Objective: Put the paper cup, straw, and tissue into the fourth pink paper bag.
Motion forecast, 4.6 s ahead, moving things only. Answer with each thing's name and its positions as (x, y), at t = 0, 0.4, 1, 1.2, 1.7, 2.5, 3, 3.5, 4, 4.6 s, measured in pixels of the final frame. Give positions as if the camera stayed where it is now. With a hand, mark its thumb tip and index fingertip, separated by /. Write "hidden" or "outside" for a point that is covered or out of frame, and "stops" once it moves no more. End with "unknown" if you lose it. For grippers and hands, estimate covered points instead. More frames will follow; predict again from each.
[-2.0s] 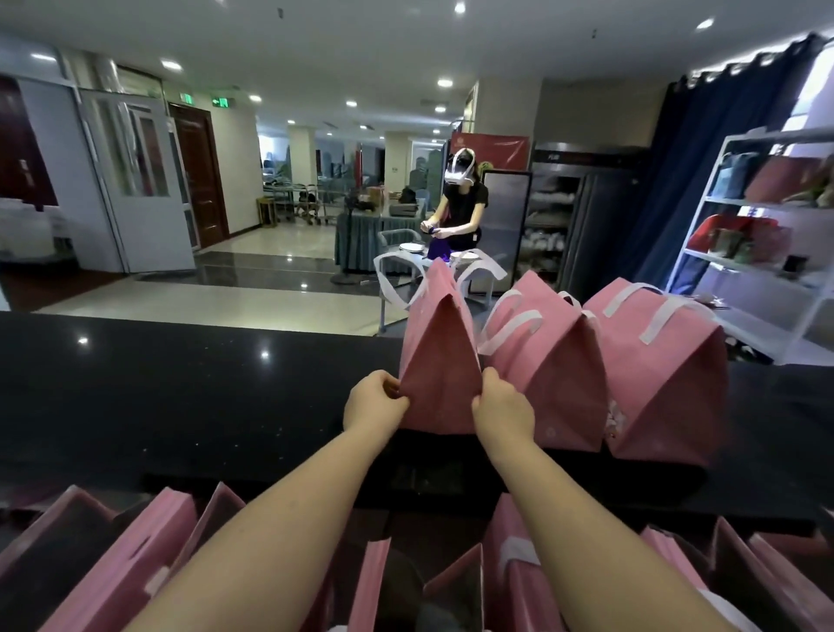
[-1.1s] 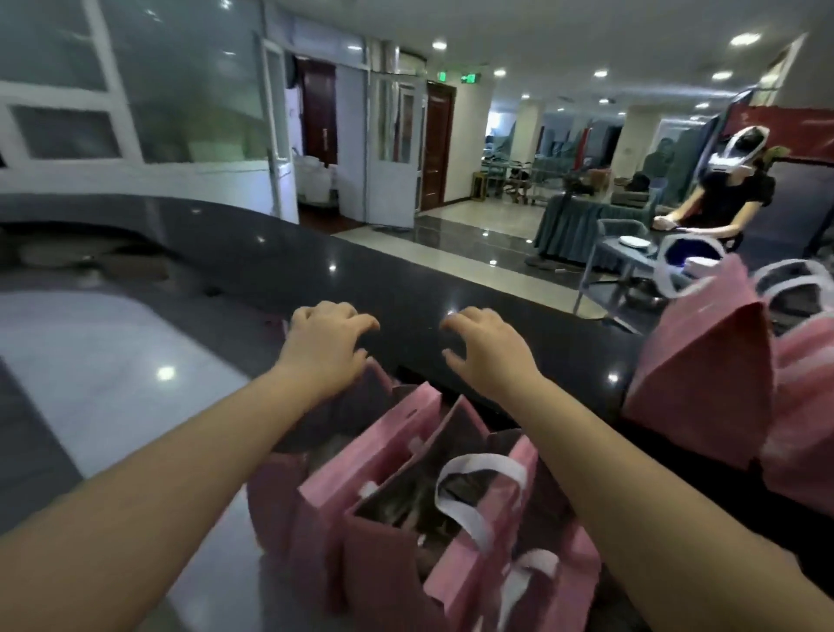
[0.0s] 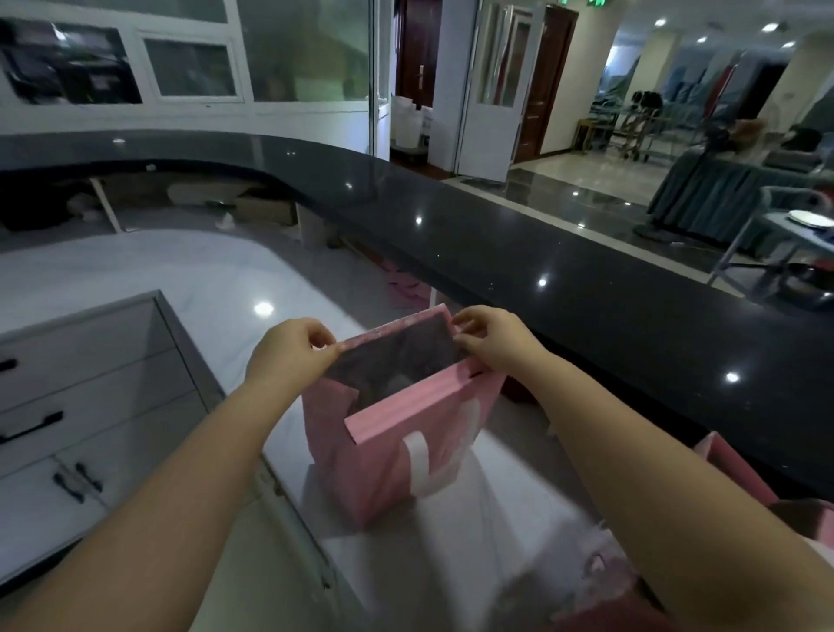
pink paper bag with cat print: (401, 417) (404, 419) (330, 418) (215, 412) (3, 352) outside outside outside outside outside
left hand: (345, 344)/(335, 344) (336, 420)/(311, 407) (223, 405)/(221, 400) (54, 397)/(49, 388) outside outside outside outside outside outside
right hand: (456, 337)/(451, 322) (487, 374)/(487, 345) (403, 370)/(396, 359) (278, 351)/(268, 337) (55, 305)/(58, 299) outside outside outside outside outside

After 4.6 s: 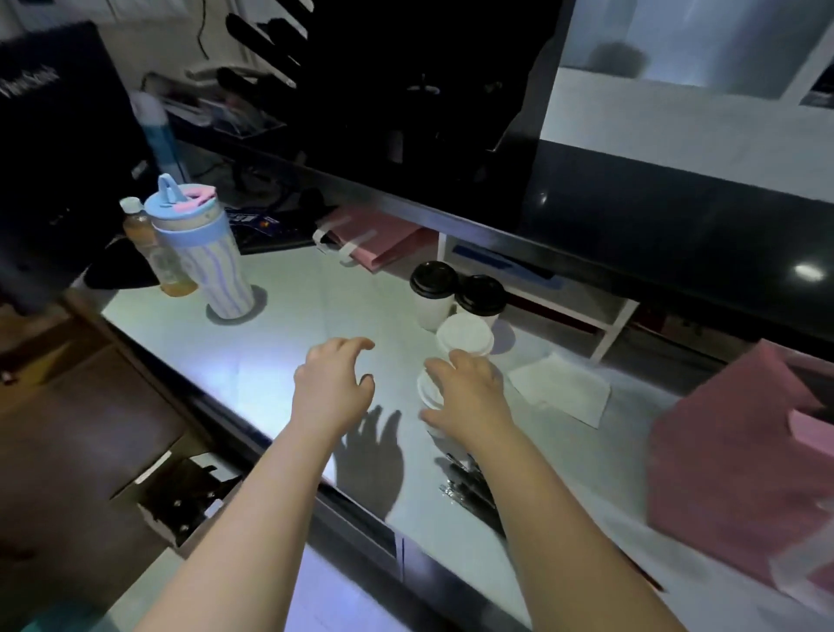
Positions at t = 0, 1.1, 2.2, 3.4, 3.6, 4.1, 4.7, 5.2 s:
pink paper bag with cat print: (749, 469) (774, 506) (816, 517) (778, 479) (778, 479) (778, 479) (825, 527) outside
paper cup with white lid: (438, 397) outside (745, 463) hidden hidden hidden outside outside
paper cup with white lid: (464, 337) (464, 337) (464, 337) (457, 347) (445, 341) outside outside outside
left hand: (365, 373)/(370, 342) (828, 381)/outside (833, 516)/outside (410, 338)/(411, 314) (408, 339)/(411, 316) (722, 302)/(737, 275) (807, 492)/outside outside
right hand: (422, 407)/(426, 359) outside (747, 491)/(740, 416) (451, 350)/(460, 314) (435, 353)/(448, 311) outside outside outside

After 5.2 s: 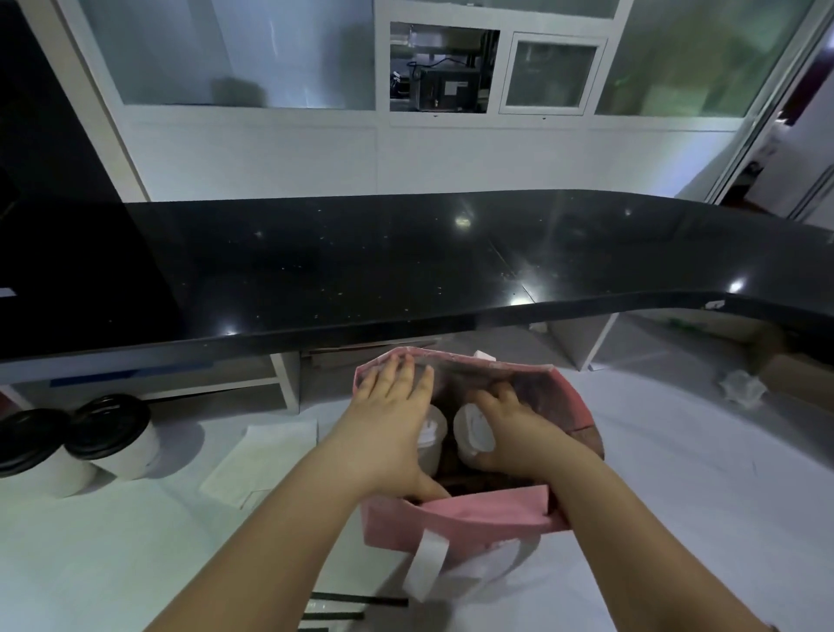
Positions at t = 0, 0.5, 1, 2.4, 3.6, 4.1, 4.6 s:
pink paper bag with cat print: (469, 469) (474, 471) (458, 464) (433, 449) (441, 465) (421, 472) (421, 472)
paper cup with white lid: (474, 434) (469, 462) (479, 449) hidden hidden hidden hidden
white tissue: (261, 463) (261, 463) (261, 463) (237, 472) (418, 425) (416, 410) hidden
black wrapped straws: (357, 599) (357, 599) (357, 599) (357, 599) (357, 599) (357, 599) (326, 562)
left hand: (448, 486)/(434, 354) (454, 486)/(431, 353) (423, 400)/(426, 348) (151, 506)/(174, 474) (395, 426)/(390, 352) (199, 533)/(199, 479) outside/(200, 597)
right hand: (468, 455)/(465, 391) (464, 485)/(450, 412) (442, 419)/(416, 381) (284, 461)/(263, 463) (438, 410)/(425, 403) (228, 521)/(211, 507) (309, 603)/(308, 606)

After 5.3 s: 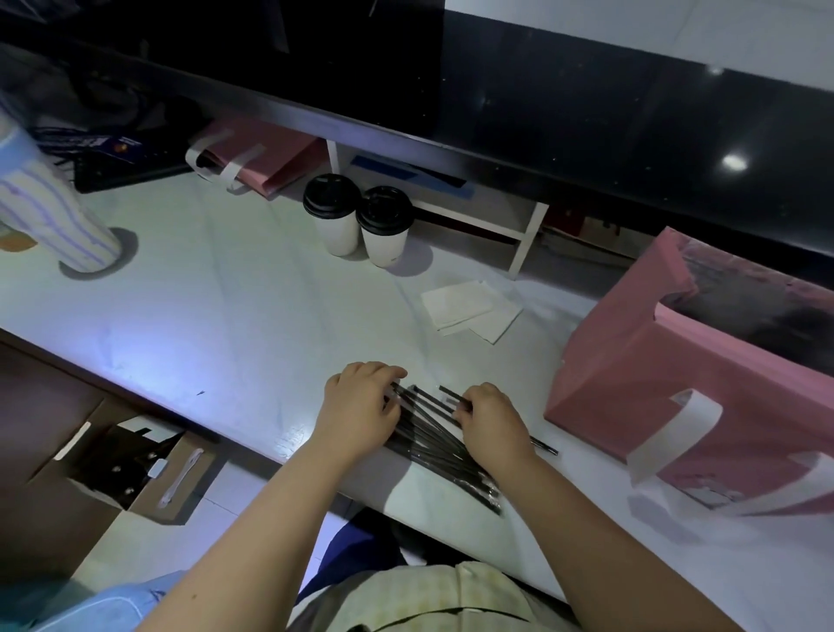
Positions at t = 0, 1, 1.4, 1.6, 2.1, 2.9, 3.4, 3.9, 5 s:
pink paper bag with cat print: (704, 384) (766, 394) (817, 393) (807, 396) (757, 397) (825, 431) (756, 416) (749, 428) (712, 371)
black wrapped straws: (493, 420) (713, 284) hidden hidden hidden hidden hidden hidden hidden
left hand: (393, 398)/(404, 370) (720, 322)/(734, 260) (715, 312)/(732, 267) (693, 283)/(698, 261) (659, 309)/(679, 299) (819, 493)/(821, 470) (688, 365)/(716, 368) (701, 307)/(726, 298) (623, 299)/(634, 280)
right hand: (459, 405)/(462, 408) (794, 307)/(763, 288) outside outside outside outside (681, 455)/(736, 480) (693, 481)/(722, 487) outside

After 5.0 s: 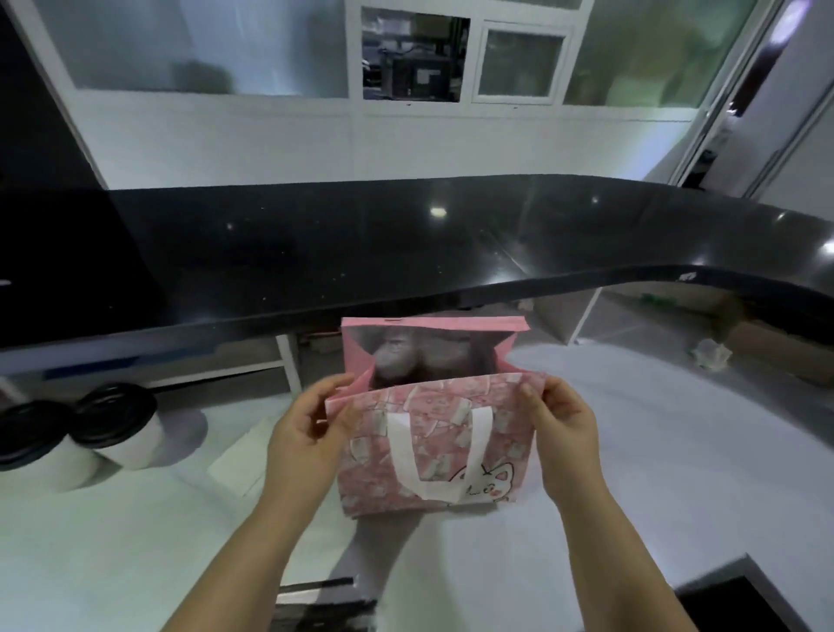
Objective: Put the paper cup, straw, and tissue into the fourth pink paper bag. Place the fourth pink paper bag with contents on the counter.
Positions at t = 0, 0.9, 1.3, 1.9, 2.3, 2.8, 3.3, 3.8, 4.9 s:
pink paper bag with cat print: (435, 424) (443, 409) (449, 411) (447, 427) (447, 428) (444, 426) (482, 414) outside hidden
left hand: (356, 401)/(356, 382) (365, 368)/(342, 364) (400, 374)/(378, 363) (403, 360)/(396, 360) (365, 383)/(368, 379) (379, 481)/(355, 438) (403, 463)/(415, 450) outside unknown
right hand: (521, 388)/(519, 390) (504, 348)/(521, 329) (494, 365)/(499, 348) (476, 362)/(475, 365) (513, 359)/(503, 355) (512, 463)/(506, 428) (561, 476)/(557, 455) outside unknown

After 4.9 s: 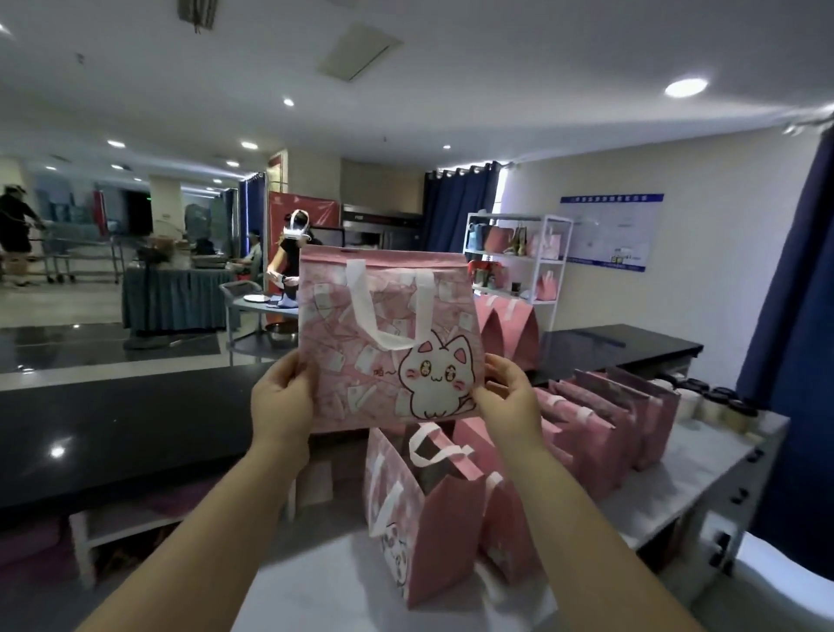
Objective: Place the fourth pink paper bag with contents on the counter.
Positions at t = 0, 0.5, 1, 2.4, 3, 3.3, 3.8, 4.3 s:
pink paper bag with cat print: (388, 339) (370, 318) (373, 348) (395, 350) stops
pink paper bag with cat print: (420, 515) (420, 515) (420, 515) (420, 515) (399, 538) (412, 546) (408, 516) (414, 516)
left hand: (314, 358)/(320, 344) (339, 329)/(333, 321) (390, 369)/(382, 359) (387, 376)/(390, 368) (402, 446)/(390, 434) (401, 430)/(389, 418) (379, 421)/(372, 412) (368, 447)/(370, 438)
right hand: (468, 377)/(481, 355) (393, 343)/(388, 338) (397, 341)/(384, 351) (428, 366)/(432, 364) (442, 429)/(425, 436) (456, 461)/(443, 468) (464, 468)/(450, 460) (472, 511)/(492, 481)

